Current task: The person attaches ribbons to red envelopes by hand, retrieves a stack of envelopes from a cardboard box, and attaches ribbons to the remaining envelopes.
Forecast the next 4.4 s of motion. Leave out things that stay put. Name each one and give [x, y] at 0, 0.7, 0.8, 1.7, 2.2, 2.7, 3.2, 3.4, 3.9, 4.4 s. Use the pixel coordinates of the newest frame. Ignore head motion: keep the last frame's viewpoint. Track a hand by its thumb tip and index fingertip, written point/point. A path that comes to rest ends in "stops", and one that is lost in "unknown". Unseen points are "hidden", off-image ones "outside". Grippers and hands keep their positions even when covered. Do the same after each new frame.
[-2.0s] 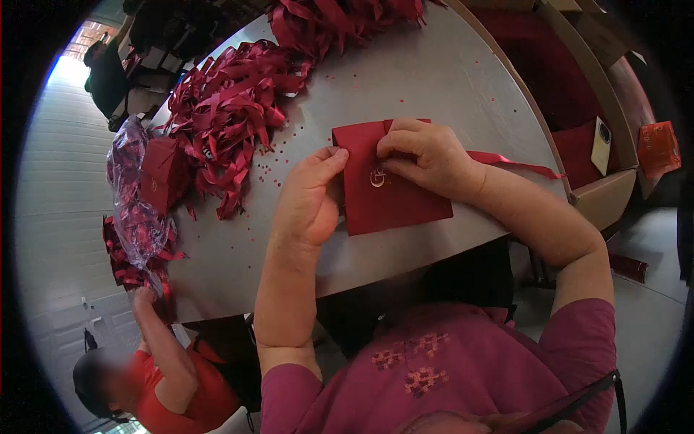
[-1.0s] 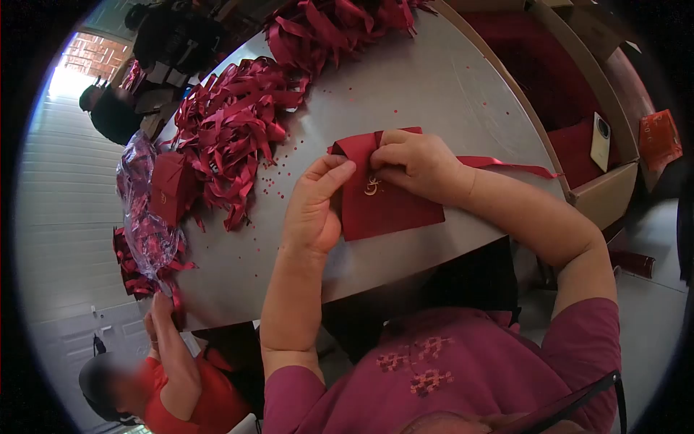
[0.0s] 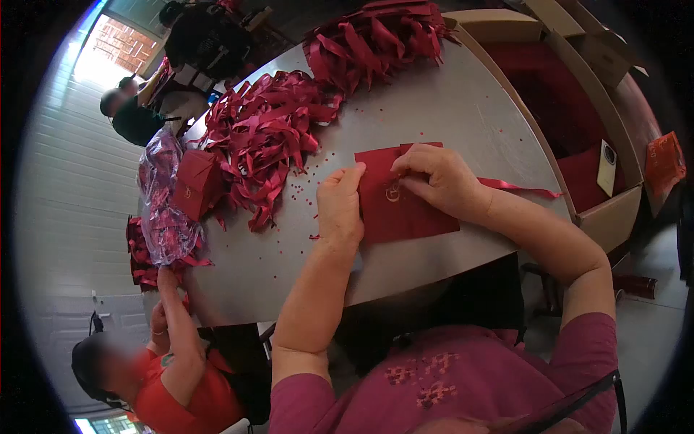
red envelope with gold logo: [406, 195] [402, 207] [403, 206] [413, 191] [408, 188] [397, 179] [394, 178] [387, 179] [393, 165] [392, 171]
red satin ribbon: [494, 183] [530, 194] [522, 192] [397, 153] [395, 149] [430, 153] [386, 147] [386, 142] [399, 131] [398, 134]
left hand: [362, 167]/[366, 166] [364, 169]/[367, 166] [362, 170]/[366, 167] [366, 172]/[372, 169] [340, 180]/[340, 185] [338, 176]/[336, 183] [345, 189]/[340, 196] [361, 199]/[354, 203] [352, 181]/[347, 171] [357, 186]/[355, 171]
right hand: [405, 178]/[399, 171] [380, 166]/[378, 159] [381, 170]/[380, 162] [401, 177]/[393, 153] [419, 185]/[406, 150] [527, 150]/[520, 144] [423, 126]/[427, 127] [398, 184]/[387, 175] [395, 186]/[396, 178] [393, 189]/[395, 184]

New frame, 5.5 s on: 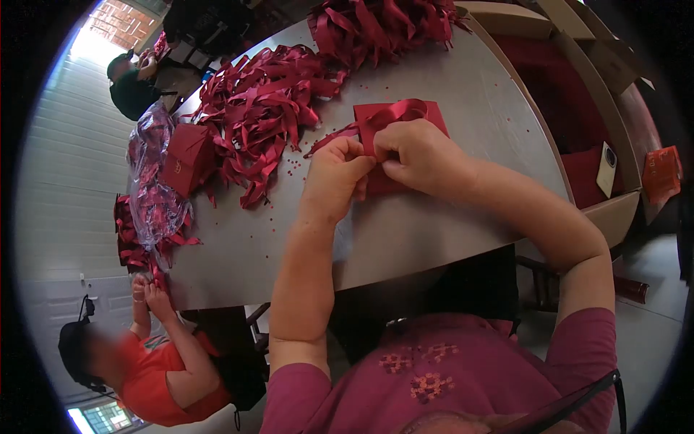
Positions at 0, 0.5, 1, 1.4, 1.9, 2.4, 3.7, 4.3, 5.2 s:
red envelope with gold logo: [399, 143] [410, 142] [424, 147] [428, 146] [423, 149] [420, 142] [418, 133] [412, 141] [416, 105]
red satin ribbon: [403, 109] [415, 106] [432, 106] [424, 92] [433, 113] [416, 110] [410, 107] [369, 135] [362, 140]
left hand: [375, 159]/[369, 157] [372, 166]/[377, 153] [381, 171]/[386, 157] [390, 171]/[399, 165] [367, 172]/[367, 172] [364, 148]/[359, 143] [362, 125]/[359, 124] [304, 148]/[302, 149] [374, 110]/[370, 105]
right hand: [391, 163]/[388, 157] [392, 158]/[388, 151] [453, 90]/[456, 87] [431, 109]/[440, 110] [437, 95]/[428, 97] [423, 104]/[418, 99] [427, 103]/[422, 96] [432, 86]/[418, 95] [405, 154]/[413, 103]

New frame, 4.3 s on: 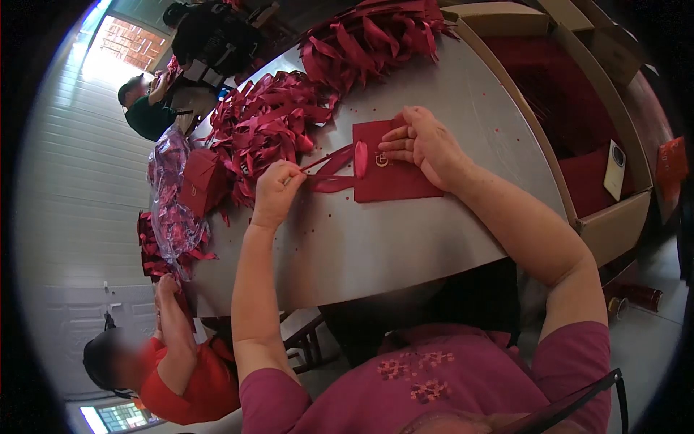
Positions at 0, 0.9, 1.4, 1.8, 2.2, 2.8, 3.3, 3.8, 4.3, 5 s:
red envelope with gold logo: [395, 164] [389, 131] outside hidden hidden hidden hidden hidden hidden hidden
red satin ribbon: [359, 158] [339, 170] [414, 42] hidden hidden hidden hidden hidden hidden hidden
stack of red envelopes: hidden hidden hidden hidden hidden hidden [532, 86] [572, 56] [535, 70] [442, 98]
left hand: [299, 174]/[298, 176] [354, 138]/[351, 133] [361, 153]/[362, 151] [372, 161]/[370, 160] stops
right hand: [408, 107]/[399, 117] [373, 183]/[378, 133] [426, 15]/outside [377, 21]/[377, 20] [532, 58]/[530, 47] [540, 101]/[539, 78] [552, 94]/[550, 92] [588, 61]/[586, 56] [568, 77]/[555, 69] [454, 123]/[442, 137]

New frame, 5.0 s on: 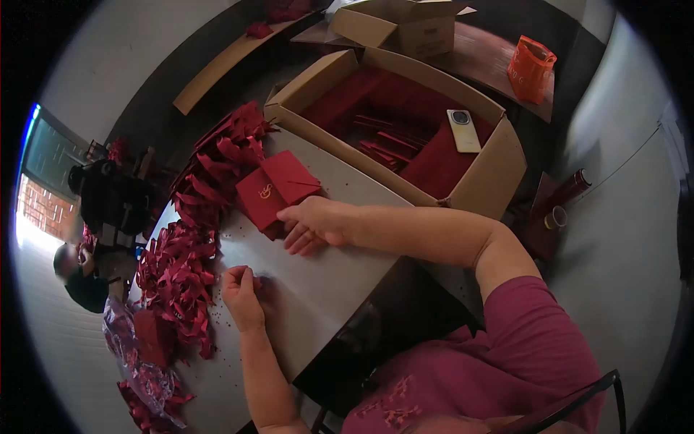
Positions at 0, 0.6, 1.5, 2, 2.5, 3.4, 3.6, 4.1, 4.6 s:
stack of red envelopes: [388, 148] [395, 134] [389, 155] [392, 153] hidden hidden hidden [385, 111] [337, 113]
right hand: [281, 211]/[284, 224] [365, 164]/[356, 147] [383, 135]/[373, 130] [397, 121]/[392, 116] [356, 164]/[346, 162] [374, 154]/[367, 139] [390, 139]/[374, 130] [394, 97]/[397, 74] [355, 92]/[351, 81]

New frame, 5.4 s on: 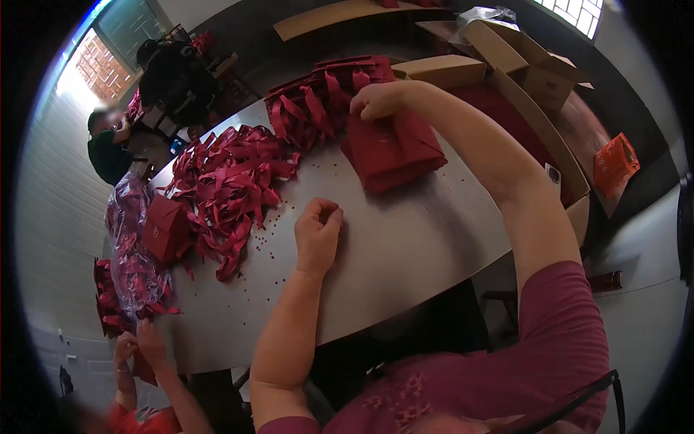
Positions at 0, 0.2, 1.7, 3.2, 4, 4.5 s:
red envelope with gold logo: hidden hidden [384, 100] [374, 139] [368, 156] [320, 150]
red envelope with gold logo: hidden hidden hidden hidden [371, 181] [389, 125]
left hand: [338, 212]/[337, 210] [339, 212]/[338, 211] [333, 209]/[332, 208] [345, 172]/[346, 166] [335, 184]/[339, 180] [302, 179]/[303, 180]
right hand: [371, 115]/[354, 114] [366, 117]/[352, 96] [404, 120]/[400, 104] [418, 138]/[405, 121] [414, 146]/[401, 133] [425, 132]/[415, 128]

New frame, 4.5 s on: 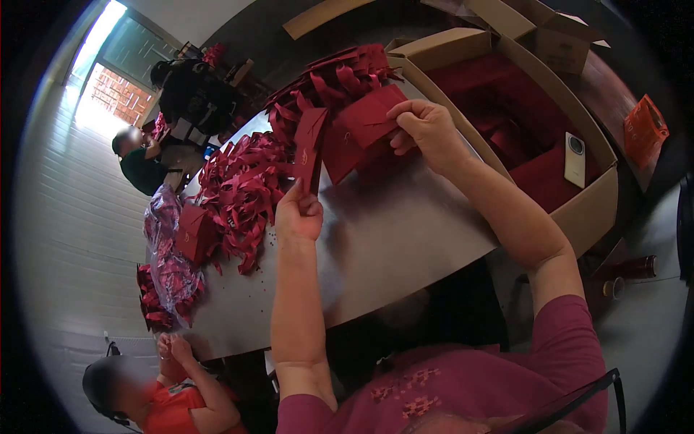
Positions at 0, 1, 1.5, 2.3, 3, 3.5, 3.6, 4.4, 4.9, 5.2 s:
red envelope with gold logo: [309, 150] [336, 200] [329, 226] [346, 253] [332, 246] [336, 241] [338, 240] [340, 234] [334, 224] [342, 229]
red satin ribbon: hidden hidden hidden hidden [266, 147] [380, 209] [389, 206] [383, 199] [374, 187] [383, 185]
left hand: [296, 179]/[297, 180] [302, 217]/[297, 214] [303, 237]/[298, 233] [317, 241]/[316, 230] [292, 232]/[295, 222] [293, 231]/[298, 226] [296, 230]/[301, 226] [300, 225]/[306, 221] [297, 220]/[305, 214] [306, 219]/[315, 210]
right hand: [397, 118]/[388, 116] [401, 107]/[405, 103] [355, 229]/[352, 198] [269, 216]/[262, 216] [243, 114]/[237, 110] [307, 223]/[307, 222] [313, 218]/[313, 220] [324, 231]/[324, 224] [323, 218]/[320, 214] [328, 212]/[327, 212]

